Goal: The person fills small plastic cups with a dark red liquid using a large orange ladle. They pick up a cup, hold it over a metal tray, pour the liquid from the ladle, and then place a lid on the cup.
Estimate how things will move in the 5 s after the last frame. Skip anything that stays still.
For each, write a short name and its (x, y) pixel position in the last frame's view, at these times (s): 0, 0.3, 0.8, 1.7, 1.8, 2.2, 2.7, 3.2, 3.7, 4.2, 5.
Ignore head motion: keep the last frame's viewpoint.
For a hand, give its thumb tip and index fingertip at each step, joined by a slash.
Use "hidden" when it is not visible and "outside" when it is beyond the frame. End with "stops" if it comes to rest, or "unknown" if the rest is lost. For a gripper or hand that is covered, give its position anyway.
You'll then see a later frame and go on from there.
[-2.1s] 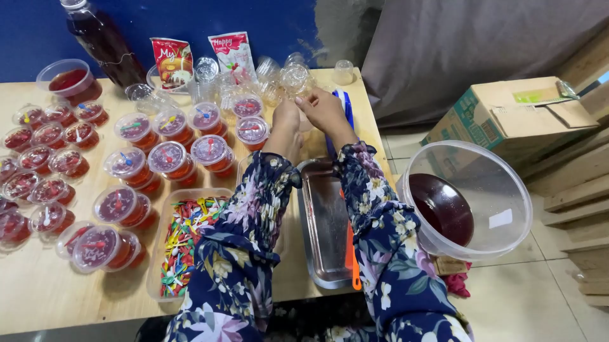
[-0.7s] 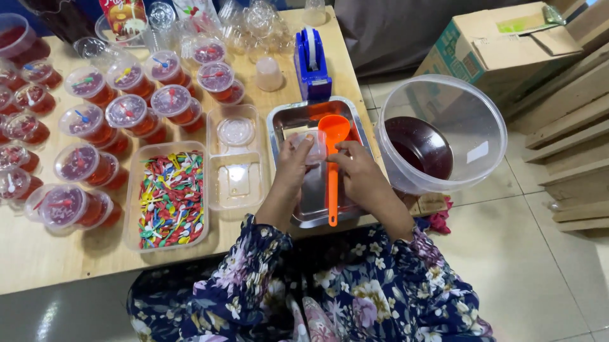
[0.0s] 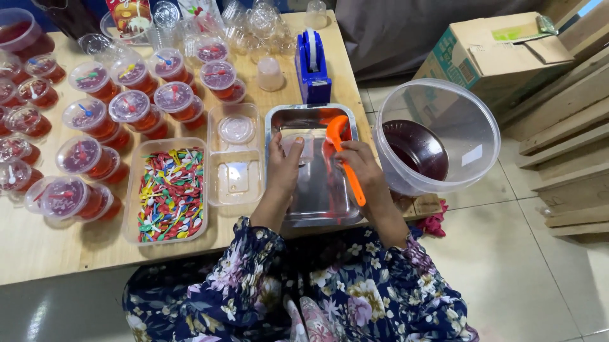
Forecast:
small clear plastic cup: (297, 148) (314, 145) (311, 146) (300, 143) (301, 144) (312, 148) (319, 153) (317, 152) (318, 153) (304, 143) (306, 137)
orange plastic ladle: (344, 157) (432, 119) (407, 130) (402, 136) stops
left hand: (303, 138)/(280, 134) (327, 152)/(305, 125) (323, 144)/(301, 125) (310, 139)/(284, 124) (312, 138)/(286, 124) (325, 152)/(301, 126) (328, 162)/(306, 132) (327, 166)/(305, 134) (323, 169)/(308, 135) (316, 160)/(295, 127) (321, 151)/(295, 123)
right hand: (337, 164)/(336, 159) (438, 124)/(432, 115) (407, 120)/(403, 125) (401, 131)/(402, 135) (400, 129)/(403, 138) (402, 133)/(401, 132) (401, 134)/(400, 132) stops

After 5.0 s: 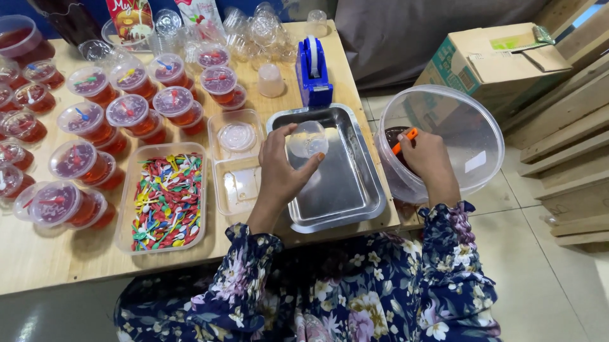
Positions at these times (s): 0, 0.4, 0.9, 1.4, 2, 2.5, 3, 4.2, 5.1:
small clear plastic cup: (307, 141) (295, 143) (305, 124) (314, 113) (316, 114) (317, 116) (312, 112) (297, 112) (308, 137)
left hand: (322, 155)/(296, 126) (309, 155)/(282, 130) (317, 142)/(291, 109) (327, 128)/(296, 95) (328, 130)/(296, 95) (328, 130)/(296, 96) (325, 128)/(292, 93) (310, 122)/(279, 95) (321, 144)/(291, 116)
right hand: (402, 142)/(402, 143) (401, 142)/(402, 142) (402, 141)/(402, 144) (407, 130)/(407, 135) (405, 136)/(406, 138) (408, 129)/(413, 132) (409, 127)/(412, 132) (419, 139)/(415, 135) (417, 142)/(412, 140)

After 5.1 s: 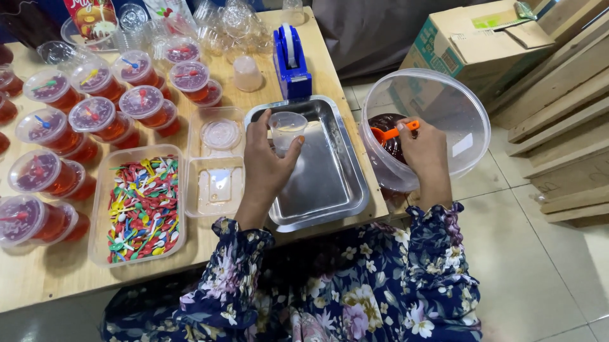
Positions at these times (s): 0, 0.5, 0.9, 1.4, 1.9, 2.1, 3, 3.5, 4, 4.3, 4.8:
small clear plastic cup: (287, 130) (289, 94) (293, 93) (297, 97) (297, 99) (298, 98) (303, 103) (306, 111) stops
orange plastic ladle: (393, 132) (399, 134) (399, 133) (390, 119) (391, 114) (394, 109) (432, 85) (422, 65) (343, 104) (389, 93) (399, 112)
left hand: (301, 137)/(268, 109) (302, 103)/(267, 74) (307, 105)/(272, 70) (311, 110)/(277, 74) (309, 111)/(276, 76) (310, 114)/(277, 76) (317, 119)/(286, 80) (319, 126)/(290, 89) stops
right hand: (401, 129)/(397, 127) (401, 127)/(400, 131) (400, 135)/(401, 130) (380, 110)/(393, 115) (387, 101)/(392, 114) (391, 95)/(398, 107) (453, 64)/(443, 74) (455, 40)/(439, 51) (349, 107)/(348, 101) (403, 92)/(397, 90) (402, 96)/(408, 107)

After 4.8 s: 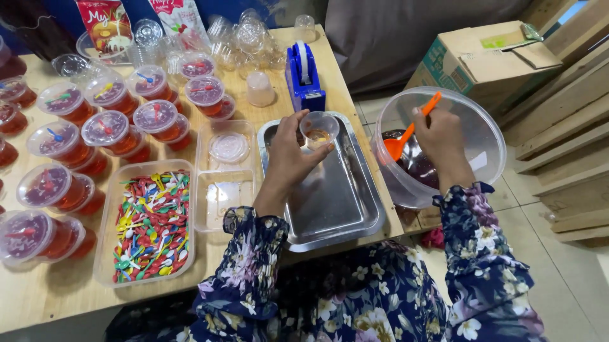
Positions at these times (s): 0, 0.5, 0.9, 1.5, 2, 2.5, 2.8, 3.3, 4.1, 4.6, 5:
orange plastic ladle: (411, 129) (407, 131) (434, 117) (452, 115) (452, 116) (451, 117) (452, 117) (453, 118) (454, 119) (458, 119) (476, 102)
right hand: (414, 114)/(419, 125) (403, 125)/(409, 128) (453, 97)/(449, 108) (485, 93)/(468, 104) (486, 93)/(468, 105) (484, 93)/(468, 105) (483, 94)/(467, 106) (487, 94)/(469, 106) (493, 97)/(474, 107) (496, 99)/(476, 110) (525, 81)/(499, 89)

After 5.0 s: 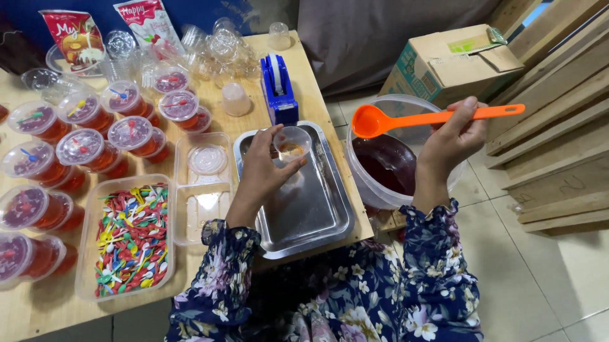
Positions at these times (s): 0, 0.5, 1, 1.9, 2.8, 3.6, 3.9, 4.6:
small clear plastic cup: (292, 144) (287, 165) stops
orange plastic ladle: (433, 118) (356, 139) (323, 166) (377, 150) (420, 142) (335, 171) (341, 170) (381, 148)
left hand: (305, 162)/(280, 124) (300, 184)/(277, 147) (301, 184)/(276, 148) (302, 182)/(278, 144) stops
right hand: (473, 100)/(453, 106) (382, 125)/(369, 134) (334, 177)/(331, 173) (379, 143)/(379, 144) (450, 133)/(436, 138) (357, 173)/(349, 170) (359, 185)/(355, 179) (385, 140)/(386, 142)

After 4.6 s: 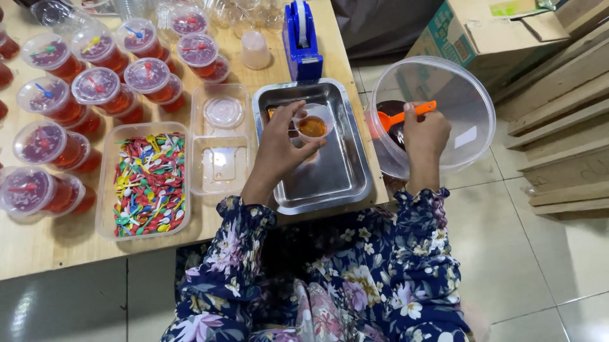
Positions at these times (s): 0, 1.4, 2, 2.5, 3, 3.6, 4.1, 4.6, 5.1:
orange plastic ladle: (403, 116) (428, 112) (442, 113) (421, 106) (352, 125) (443, 110) (407, 122) (416, 122) (428, 120)
left hand: (324, 143)/(305, 100) (314, 138)/(291, 100) stops
right hand: (409, 108)/(410, 110) (454, 102)/(443, 107) (480, 108)/(461, 112) (462, 94)/(442, 100) (373, 129)/(368, 126) (482, 108)/(466, 110) (412, 116)/(415, 116) (426, 110)/(425, 115) (451, 108)/(440, 113)

